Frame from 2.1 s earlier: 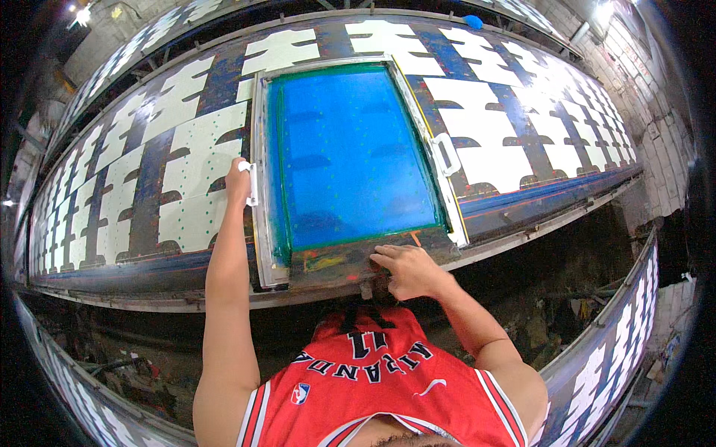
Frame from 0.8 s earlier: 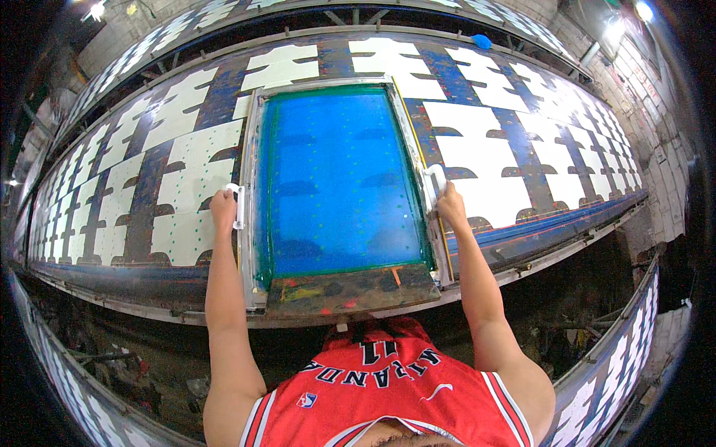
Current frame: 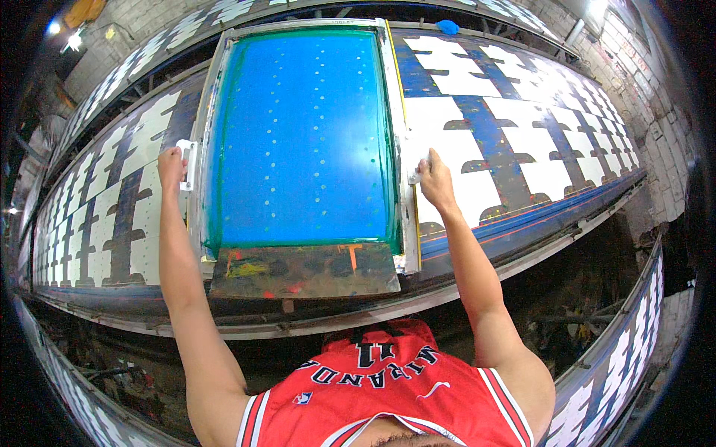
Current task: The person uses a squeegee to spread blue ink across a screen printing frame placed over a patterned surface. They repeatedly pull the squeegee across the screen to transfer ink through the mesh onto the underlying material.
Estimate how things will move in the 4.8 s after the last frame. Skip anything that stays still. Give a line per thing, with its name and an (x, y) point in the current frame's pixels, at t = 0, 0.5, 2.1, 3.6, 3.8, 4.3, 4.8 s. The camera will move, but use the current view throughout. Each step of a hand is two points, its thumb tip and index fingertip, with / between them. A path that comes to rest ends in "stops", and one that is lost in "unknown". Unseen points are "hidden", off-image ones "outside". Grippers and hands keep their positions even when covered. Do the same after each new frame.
aluminium printing frame with blue mesh: (302, 140) (378, 148) (362, 162) (379, 149) (381, 149) (420, 147) (433, 158)
paint-stained wooden squeegee: (305, 272) (397, 261) (386, 280) (402, 266) (403, 263) (447, 253) (462, 258)
left hand: (177, 148)/(183, 151) (250, 160)/(255, 167) (242, 179)/(248, 187) (243, 171)/(250, 177) (247, 162)/(253, 169) (292, 157)/(297, 161) (315, 170)/(319, 174)
right hand: (423, 161)/(429, 152) (472, 159)/(475, 151) (465, 131)/(465, 131) (472, 162)/(466, 164) (475, 166)/(473, 159) (510, 157)/(506, 149) (515, 168)/(512, 160)

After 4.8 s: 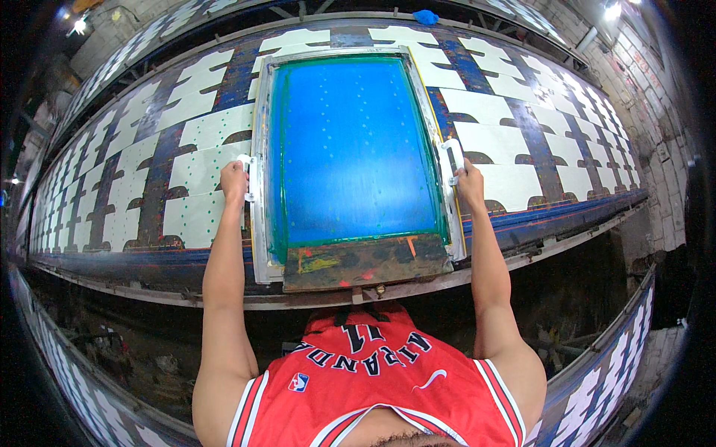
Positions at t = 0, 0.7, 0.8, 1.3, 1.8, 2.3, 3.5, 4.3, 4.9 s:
paint-stained wooden squeegee: (367, 263) (368, 261) (369, 261) (371, 259) (372, 260) (371, 260) (377, 254) (367, 155) (354, 86)
left hand: (239, 161)/(244, 165) (247, 166)/(253, 172) (248, 167)/(253, 173) (250, 167)/(254, 175) (250, 170)/(253, 164) (255, 171)/(256, 163) (258, 169)/(261, 160) (256, 175)/(257, 166) (256, 178)/(256, 169)
right hand: (460, 168)/(459, 159) (466, 176)/(464, 167) (466, 176)/(465, 168) (467, 177)/(465, 168) (453, 185)/(455, 174) (409, 283)/(386, 265) (395, 260)/(396, 252) (379, 156)/(375, 150) (362, 86)/(362, 84)

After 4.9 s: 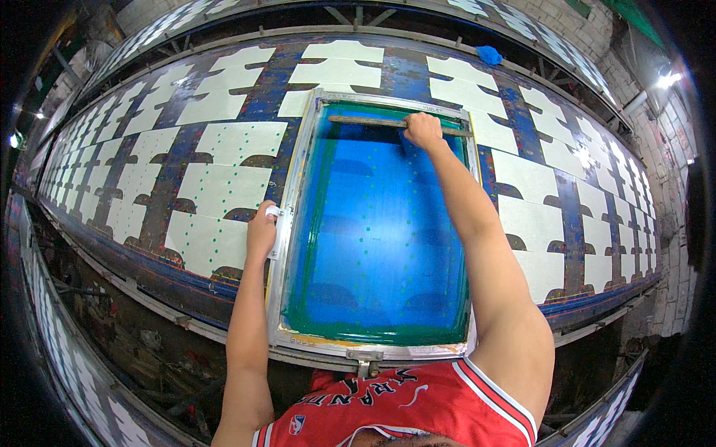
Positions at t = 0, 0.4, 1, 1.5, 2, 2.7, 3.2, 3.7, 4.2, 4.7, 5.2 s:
aluminium printing frame with blue mesh: (383, 215) (383, 215) (383, 215) (383, 215) (383, 215) (383, 215) (389, 216) (389, 205) (476, 192) (513, 214) (516, 224)
paint-stained wooden squeegee: (399, 125) (399, 108) (400, 160) (389, 287) (377, 340) (376, 341) (375, 337) (375, 334) (472, 319) (513, 322) (513, 328)
left hand: (270, 215)/(272, 203) (270, 216)/(273, 204) (271, 213)/(274, 201) (273, 206)/(275, 195) (272, 202)/(276, 192) (267, 203)/(263, 203) (267, 203)/(263, 202) (259, 178)/(260, 186) (351, 162)/(352, 165) (421, 200)/(417, 198) (427, 211)/(423, 210)
right hand: (408, 130)/(409, 127) (412, 115)/(413, 110) (411, 166)/(410, 161) (399, 298)/(401, 290) (387, 358)/(387, 342) (471, 300)/(478, 275) (488, 264)/(498, 251) (498, 258)/(508, 244) (563, 242)/(568, 230) (577, 252)/(579, 242) (576, 260)/(578, 250)

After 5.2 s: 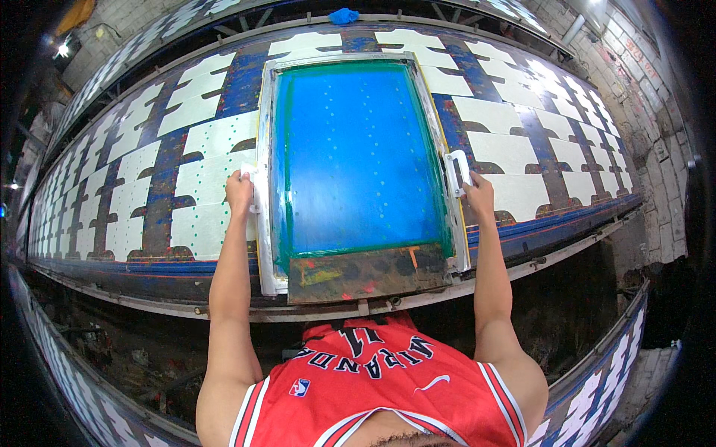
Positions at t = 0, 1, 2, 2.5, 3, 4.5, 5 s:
aluminium printing frame with blue mesh: (356, 161) (364, 165) (369, 168) stops
paint-stained wooden squeegee: (369, 275) (377, 273) (383, 272) (384, 272) (384, 272) (365, 194) (358, 115)
left hand: (246, 173)/(247, 174) (256, 180)/(256, 180) (263, 180)/(261, 181) (265, 181)/(266, 181) (270, 179)/(270, 171) (263, 167)/(274, 174) (264, 174)/(268, 181)
right hand: (464, 184)/(470, 173) (470, 190)/(475, 180) (474, 191)/(478, 180) (459, 195)/(467, 188) (423, 297)/(399, 277) (366, 203)/(370, 197) (359, 119)/(361, 116)

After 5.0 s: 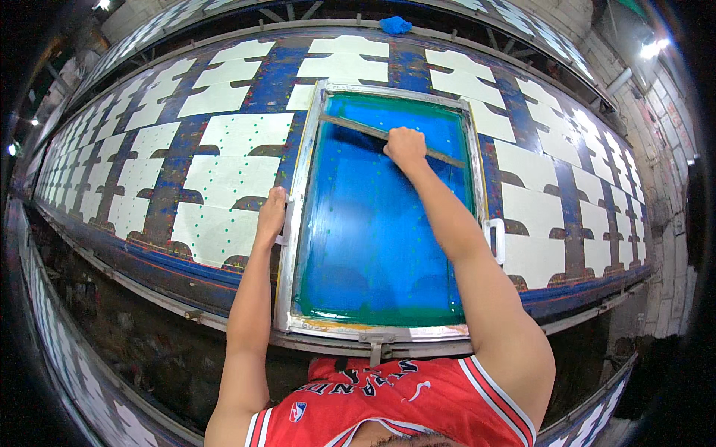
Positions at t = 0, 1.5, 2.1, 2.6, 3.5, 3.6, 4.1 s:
aluminium printing frame with blue mesh: (387, 198) (387, 198) (387, 198) (387, 198) (405, 184) (438, 173) (493, 186)
paint-stained wooden squeegee: (393, 140) (402, 219) (387, 318) (386, 322) (388, 310) (416, 300) (482, 300)
left hand: (279, 188)/(283, 194) (283, 188)/(281, 186) (286, 184)/(284, 179) (284, 189)/(283, 176) (278, 168)/(282, 155) (311, 156)/(315, 142) (399, 172)/(395, 179)
right hand: (393, 147)/(396, 144) (409, 228)/(409, 222) (393, 337)/(395, 325) (419, 341)/(415, 315) (514, 239)/(513, 235) (539, 230)/(537, 225) (574, 231)/(575, 225)

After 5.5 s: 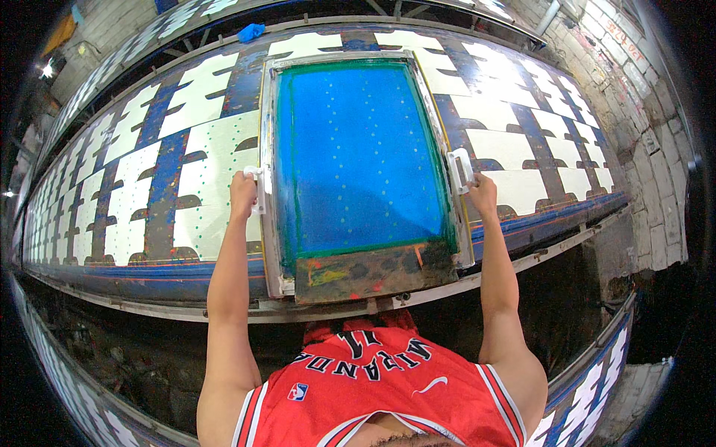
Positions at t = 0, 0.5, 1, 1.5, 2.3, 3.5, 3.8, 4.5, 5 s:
aluminium printing frame with blue mesh: (358, 161) (365, 165) (369, 166) (374, 166) stops
paint-stained wooden squeegee: (375, 273) (380, 275) (381, 276) (386, 274) (390, 274) (389, 274) (391, 274) (396, 269) (397, 270)
left hand: (250, 173)/(252, 179) (253, 180)/(256, 187) (256, 178)/(256, 185) (261, 178)/(260, 184) (266, 177)/(264, 184) (267, 181)/(263, 174) (269, 182)/(268, 172) (273, 181)/(271, 169) (275, 179)/(273, 167)
right hand: (469, 183)/(473, 176) (471, 186)/(472, 179) (473, 187)/(474, 180) (475, 188)/(477, 182) (475, 188)/(477, 183) (474, 190)/(474, 184) (476, 191)/(481, 179) (415, 283)/(403, 263) (412, 277)/(414, 268)

